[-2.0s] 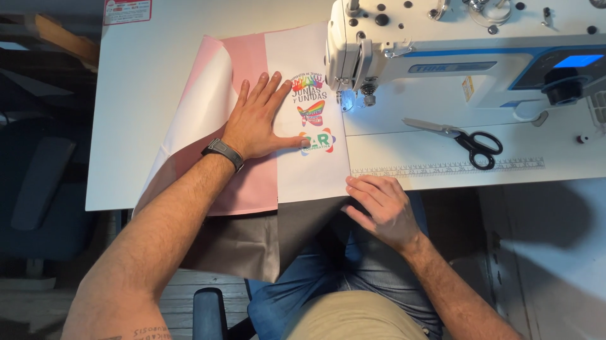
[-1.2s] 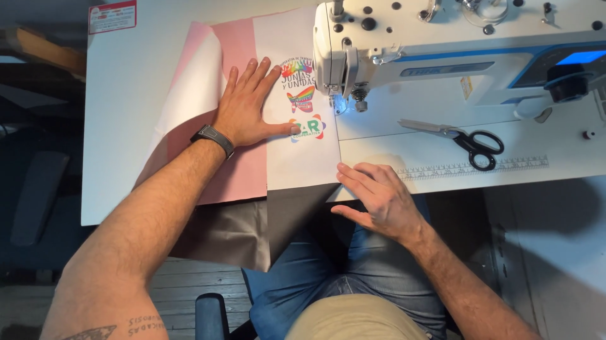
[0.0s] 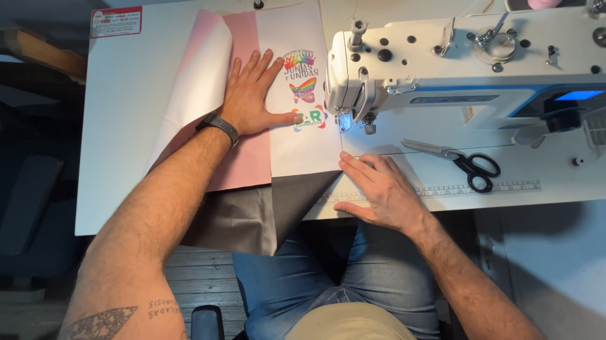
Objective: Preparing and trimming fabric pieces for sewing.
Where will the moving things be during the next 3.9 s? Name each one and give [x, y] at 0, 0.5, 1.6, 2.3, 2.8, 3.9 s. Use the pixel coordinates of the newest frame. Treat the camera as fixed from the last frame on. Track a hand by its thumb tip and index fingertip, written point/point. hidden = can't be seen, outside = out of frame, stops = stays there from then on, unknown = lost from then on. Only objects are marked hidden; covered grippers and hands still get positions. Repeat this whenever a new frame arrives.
pink, white and black fabric piece: [256, 127] [257, 121] [256, 109] [254, 112] [254, 110] [266, 112]
left hand: [298, 122]/[280, 60] [301, 111]/[283, 51] [298, 99]/[280, 41] [294, 96]/[276, 40] [292, 93]/[274, 39] [300, 95]/[275, 39]
right hand: [336, 207]/[341, 162] [340, 196]/[342, 152] [345, 189]/[348, 142] [487, 173]/[510, 144] [493, 171]/[509, 151] [489, 178]/[527, 172]

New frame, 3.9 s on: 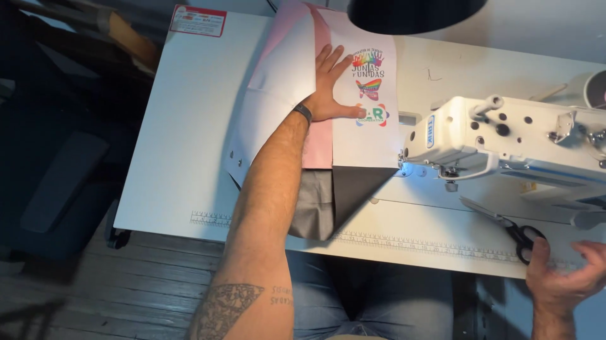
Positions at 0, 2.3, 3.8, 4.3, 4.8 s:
pink, white and black fabric piece: [319, 123] [308, 118] [321, 144] [310, 142] [269, 160]
left hand: [359, 115]/[349, 56] [343, 107]/[327, 52] [390, 183]/[389, 155] [373, 192]/[370, 163] [333, 210]/[332, 180]
right hand: [536, 237]/[577, 240] outside unknown

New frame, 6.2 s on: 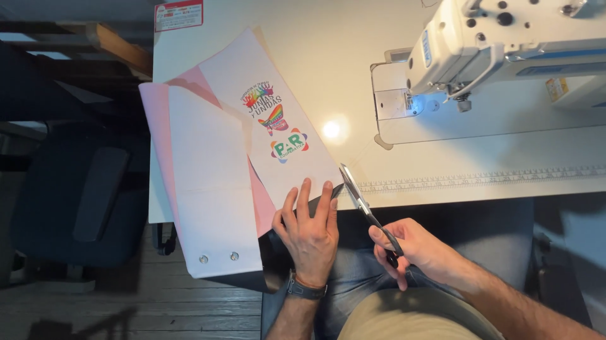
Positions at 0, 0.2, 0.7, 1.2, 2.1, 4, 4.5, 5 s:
pink, white and black fabric piece: [241, 165] [241, 163] [242, 162] [241, 192] outside outside outside outside
black-handled scissors: [371, 217] [369, 218] [380, 221] [540, 164] [582, 148] stops
left hand: [335, 203]/[329, 183] [336, 201]/[330, 183] [339, 202]/[332, 184] [298, 249]/[305, 216] outside outside outside outside
right hand: [375, 232]/[388, 259] [373, 238]/[390, 263] [386, 240]/[407, 261] [555, 191]/[568, 175] [432, 263]/[396, 190] outside unknown

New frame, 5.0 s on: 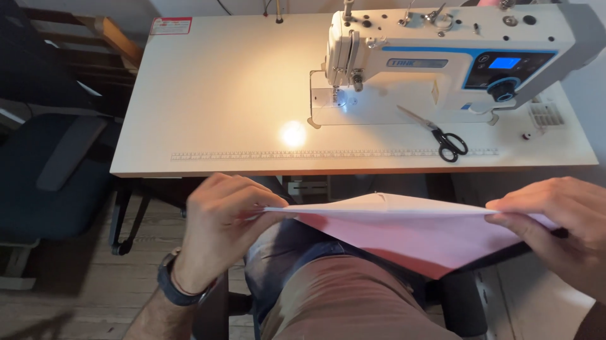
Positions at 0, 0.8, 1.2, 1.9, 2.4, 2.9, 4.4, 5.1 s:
pink, white and black fabric piece: [412, 231] [136, 190] [214, 188] [214, 181] [222, 175] [226, 176] [241, 202] [251, 197]
left hand: [287, 215]/[279, 205] [212, 73]/[225, 66] [311, 143]/[316, 117] [324, 94]/[313, 72] [321, 62]/[308, 41] [292, 174]/[291, 140] [310, 166]/[313, 139] [293, 114]/[292, 108]
right hand: [498, 221]/[500, 203] [265, 252]/[269, 242] [290, 199]/[286, 205] [290, 202]/[288, 210] [299, 199]/[291, 205] [301, 194]/[295, 200] [313, 211]/[312, 213] [323, 203]/[319, 214]

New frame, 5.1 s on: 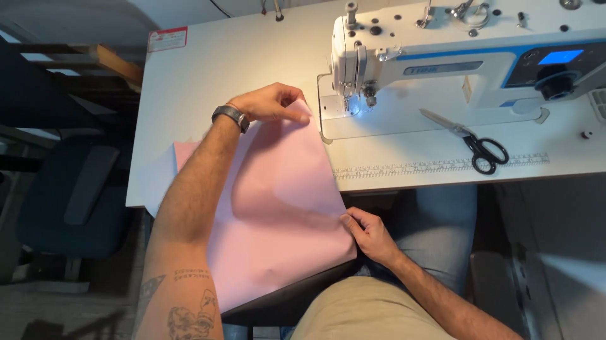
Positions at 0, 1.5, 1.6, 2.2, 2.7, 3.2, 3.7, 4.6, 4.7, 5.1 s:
pink, white and black fabric piece: [265, 215] [263, 222] [261, 224] [272, 220] [277, 247] [263, 285] [249, 303] [242, 307] [241, 306] [244, 296]
left hand: [303, 120]/[301, 112] [341, 129]/[338, 116] [334, 131]/[333, 119] [334, 116]/[333, 94] [304, 170]/[297, 156] [295, 218]/[284, 210] [279, 244]/[258, 227] [265, 237]/[223, 252] [261, 236]/[223, 254] [252, 256]/[244, 248]
right hand: [342, 217]/[339, 229] [344, 249]/[343, 259] [338, 246]/[340, 250] [326, 144]/[330, 132] [323, 187]/[325, 176] [323, 187]/[300, 167] [283, 199]/[289, 199] [236, 201]/[250, 177] [248, 198]/[254, 184] [278, 199]/[272, 196]

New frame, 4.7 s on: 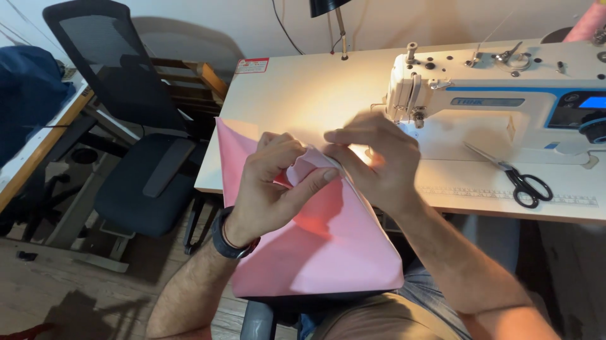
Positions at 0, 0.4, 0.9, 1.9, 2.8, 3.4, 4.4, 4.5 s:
pink, white and black fabric piece: [311, 227] [306, 232] [292, 226] [267, 257] [291, 260] [284, 248] [297, 247] [289, 241]
left hand: [337, 171]/[306, 182] [326, 187]/[318, 185] [282, 218]/[268, 221] [281, 204]/[268, 209] [290, 205]/[282, 219] [275, 189]/[254, 198] [238, 183]/[230, 169] [232, 164]/[220, 150]
right hand: [328, 148]/[333, 139] [340, 168]/[337, 162] [334, 150]/[326, 148] [299, 149]/[306, 127] [314, 204]/[319, 205] [339, 226]/[337, 214] [344, 220]/[347, 211] [348, 218]/[350, 197]

